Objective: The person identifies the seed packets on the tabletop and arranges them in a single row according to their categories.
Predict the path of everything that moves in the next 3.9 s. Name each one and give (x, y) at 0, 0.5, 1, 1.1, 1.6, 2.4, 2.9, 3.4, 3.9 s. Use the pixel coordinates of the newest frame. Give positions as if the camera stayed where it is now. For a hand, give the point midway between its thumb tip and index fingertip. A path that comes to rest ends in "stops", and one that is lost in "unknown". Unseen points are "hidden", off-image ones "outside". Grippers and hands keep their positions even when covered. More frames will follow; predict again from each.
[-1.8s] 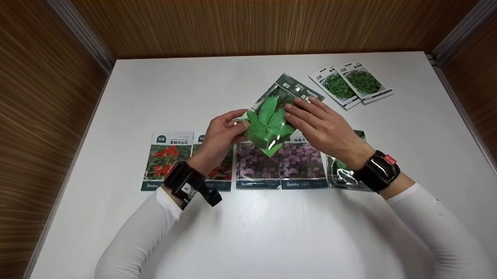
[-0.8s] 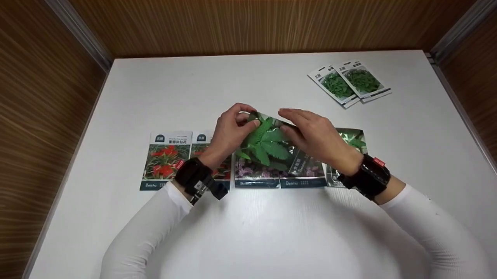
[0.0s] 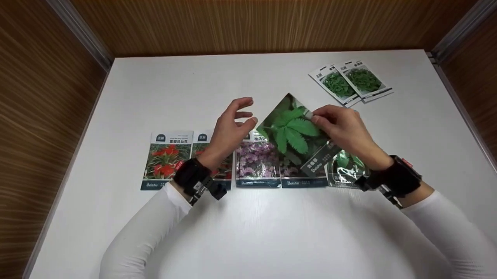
green mimosa seed packet: (300, 135) (376, 139) (403, 150) (403, 152) (398, 155) stops
left hand: (259, 107) (242, 108) (237, 109) (237, 110) (237, 110) (237, 112) (231, 111) (221, 109) (209, 108)
right hand: (316, 117) (397, 123) (425, 139) (426, 141) (423, 151) (345, 156) (353, 134) (383, 80) (378, 74)

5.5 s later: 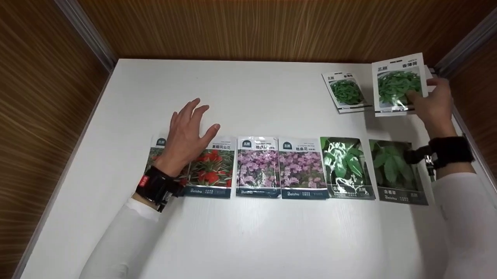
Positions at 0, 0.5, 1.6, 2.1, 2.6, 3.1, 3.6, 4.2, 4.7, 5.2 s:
green mimosa seed packet: (397, 171) (397, 171) (397, 171) (397, 171) (397, 171) (388, 168) (379, 167) stops
white mint seed packet: (400, 84) (423, 114) (453, 167) (448, 173) (443, 173) (439, 174) (428, 170) stops
right hand: (421, 83) (449, 113) (484, 167) (477, 175) (457, 167) (394, 164) (387, 160) (398, 129) (378, 90) (360, 100)

